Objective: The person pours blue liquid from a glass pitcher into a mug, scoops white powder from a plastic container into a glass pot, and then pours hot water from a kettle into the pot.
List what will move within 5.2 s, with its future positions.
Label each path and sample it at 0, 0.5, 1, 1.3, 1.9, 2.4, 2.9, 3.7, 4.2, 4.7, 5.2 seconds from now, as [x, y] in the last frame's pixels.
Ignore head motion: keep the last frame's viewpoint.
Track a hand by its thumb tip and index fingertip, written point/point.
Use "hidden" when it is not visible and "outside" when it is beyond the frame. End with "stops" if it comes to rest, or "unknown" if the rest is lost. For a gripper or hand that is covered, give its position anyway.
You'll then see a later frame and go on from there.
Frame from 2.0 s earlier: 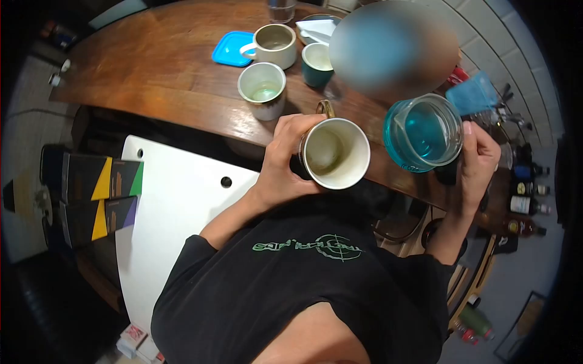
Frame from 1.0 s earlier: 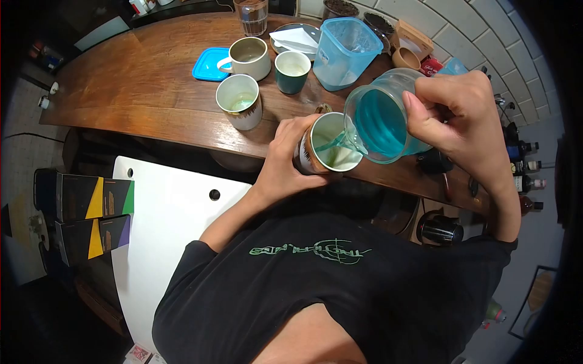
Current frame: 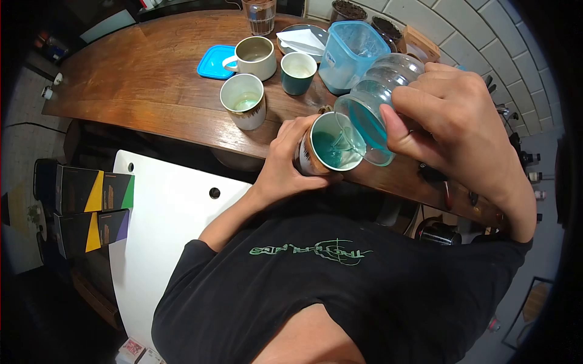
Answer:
white and brown patterned mug: [329, 144] [331, 140] [328, 138] [321, 134] [337, 127] [305, 124] [191, 113] [180, 81] stops
glass pitcher: [378, 106] [375, 90] [391, 79] [399, 79] [450, 80] [430, 131] [373, 125] [357, 120] stops
left hand: [331, 177]/[323, 117] [330, 174]/[321, 112] [331, 179]/[326, 100] [331, 175]/[325, 92] [337, 170]/[323, 91] [323, 171]/[298, 91] [219, 139]/[185, 101] [198, 85]/[173, 70] [198, 85]/[175, 73] [190, 93]/[163, 82] [184, 148]/[129, 114]
right hand: [392, 109]/[415, 116] [386, 113]/[415, 124] [400, 137]/[446, 148] [403, 169]/[447, 160] [478, 147]/[484, 162] [471, 139]/[457, 154] [406, 124]/[397, 141] [390, 116]/[384, 134] [386, 118]/[382, 133] [387, 121]/[389, 123] [396, 176]/[399, 146]

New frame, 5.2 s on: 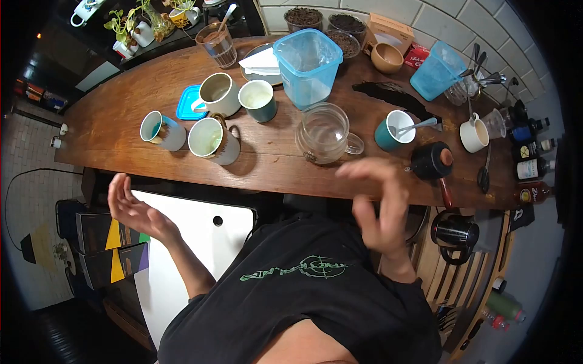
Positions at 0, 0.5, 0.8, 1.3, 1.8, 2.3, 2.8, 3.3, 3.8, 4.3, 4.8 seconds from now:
blue plastic container of bluish powder: [437, 71] [437, 71] [437, 71] [437, 71] [439, 72] [441, 62] [423, 60] [384, 81] [346, 87] [332, 87] [335, 82]
large metal spoon: [463, 75] [463, 75] [463, 75] [463, 75] [460, 73] [468, 68] [503, 92] [469, 124] [426, 88] [378, 97] [401, 100]
left hand: [151, 207]/[113, 182] [288, 222]/[285, 171] [312, 167]/[289, 131] [328, 152]/[303, 114] [314, 157]/[286, 126] [330, 162]/[315, 134] [415, 134]/[378, 20] [373, 126]/[330, 36] [331, 101]/[288, 32] [320, 99]/[277, 34] [318, 95]/[286, 32]
right hand: [345, 201]/[349, 166] [345, 295]/[312, 280] [390, 266]/[377, 251] [471, 80]/[473, 76] [449, 74]/[452, 79] [455, 69]/[456, 76] [482, 97]/[478, 101] [493, 129]/[488, 117] [465, 130]/[470, 125] [390, 138]/[409, 122] [408, 118]/[416, 101]

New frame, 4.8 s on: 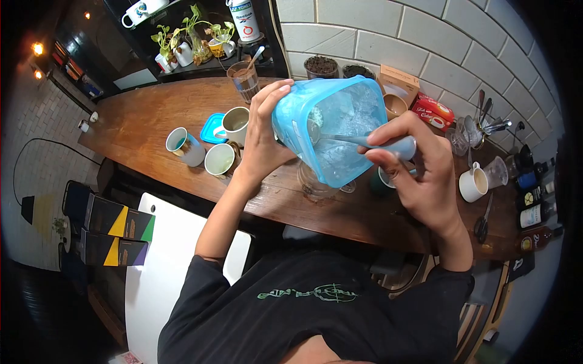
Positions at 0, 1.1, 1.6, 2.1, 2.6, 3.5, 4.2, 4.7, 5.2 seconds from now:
blue plastic container of bluish powder: [330, 127] [291, 155] [256, 186] [253, 203] [269, 196] [377, 116] [427, 94] [445, 118] [440, 119]
large metal spoon: [360, 141] [365, 119] [377, 131] [345, 153] [390, 127] [455, 128] [479, 104] [468, 114] [460, 117]
left hand: [314, 137]/[286, 84] [289, 196]/[244, 135] [264, 227]/[215, 175] [260, 233]/[217, 189] [269, 225]/[232, 180] [363, 167]/[329, 93] [403, 139]/[366, 58] [330, 121]/[294, 77] [326, 120]/[291, 78]
right hand: [364, 155]/[374, 142] [428, 100]/[408, 105] [431, 108]/[418, 114] [381, 159]/[368, 147] [451, 128]/[441, 121] [437, 125]/[434, 113] [454, 102]/[452, 98] [453, 113]/[459, 114] [448, 117]/[452, 116]

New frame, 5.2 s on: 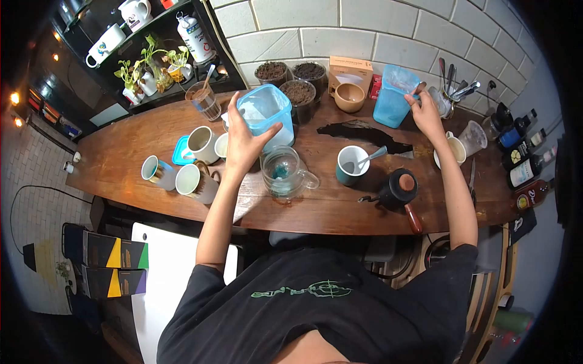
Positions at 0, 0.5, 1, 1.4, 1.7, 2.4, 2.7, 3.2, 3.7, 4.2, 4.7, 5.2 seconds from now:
blue plastic container of white powder: [268, 116] [268, 114] [268, 113] [264, 110] [262, 114] [266, 127] [270, 126] [270, 122] [273, 121] [270, 110] [261, 99] [259, 101]
large metal spoon: [418, 89] [413, 84] [415, 75] [417, 73] [429, 66] [317, 132] [280, 120] [280, 128] [306, 116] [327, 108] [339, 141] [293, 161]
right hand: [406, 92]/[411, 90] [413, 87]/[416, 82] [417, 65]/[417, 68] [423, 55]/[421, 60] [453, 49]/[450, 52] [349, 139]/[347, 124] [292, 131]/[286, 120] [287, 135]/[288, 131] [336, 106]/[332, 108] [380, 100]/[371, 102] [389, 128]/[380, 130] [315, 163]/[314, 161]

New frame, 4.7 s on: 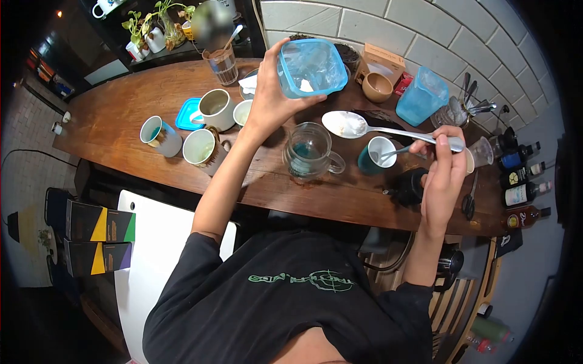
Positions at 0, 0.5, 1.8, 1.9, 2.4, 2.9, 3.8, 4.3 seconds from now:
blue plastic container of white powder: [312, 69] [309, 71] [320, 102] [318, 101] [312, 90] [306, 87] [297, 92] [297, 92]
large metal spoon: [392, 132] [347, 144] [328, 110] [330, 108] [372, 90] [388, 127] [380, 91] [314, 76]
left hand: [321, 95]/[286, 38] [320, 100]/[283, 42] [319, 128]/[304, 64] [317, 129]/[301, 63] [319, 120]/[288, 57] [318, 106]/[282, 58] [289, 97]/[239, 58] [295, 173]/[270, 131]
right hand: [443, 133]/[433, 132] [371, 150]/[370, 149] [338, 111]/[345, 107] [345, 106]/[353, 104] [418, 87]/[411, 89] [438, 124]/[427, 126] [419, 88]/[413, 90] [317, 62]/[320, 64]

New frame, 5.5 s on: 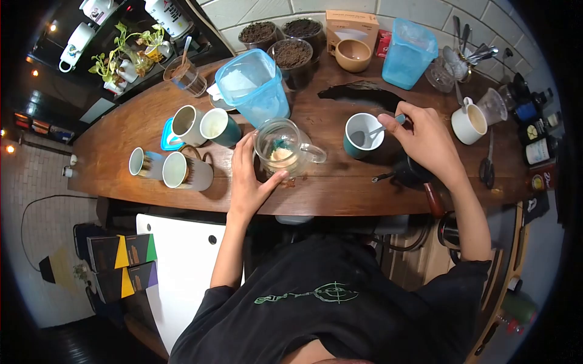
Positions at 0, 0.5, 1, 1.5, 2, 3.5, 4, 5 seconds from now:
small metal spoon: [380, 129] [369, 134] [323, 144] [261, 167] [276, 161] stops
black gooseneck kettle with wooden handle: [413, 170] [413, 170] [413, 170] [413, 170] hidden [405, 103] [438, 154] [453, 173]
left hand: [287, 171]/[255, 130] [290, 175]/[261, 130] [285, 181]/[257, 135] [280, 186]/[264, 137] [280, 183]/[265, 135] [288, 185]/[264, 135] [290, 187]/[255, 134] [378, 256]/[360, 232]
right hand: [381, 117]/[406, 127] [379, 130]/[392, 125] [354, 151]/[382, 161] [283, 163]/[294, 154] [312, 153]/[342, 132] [434, 109]/[429, 157] [462, 162]/[447, 195] [492, 236]/[494, 230]

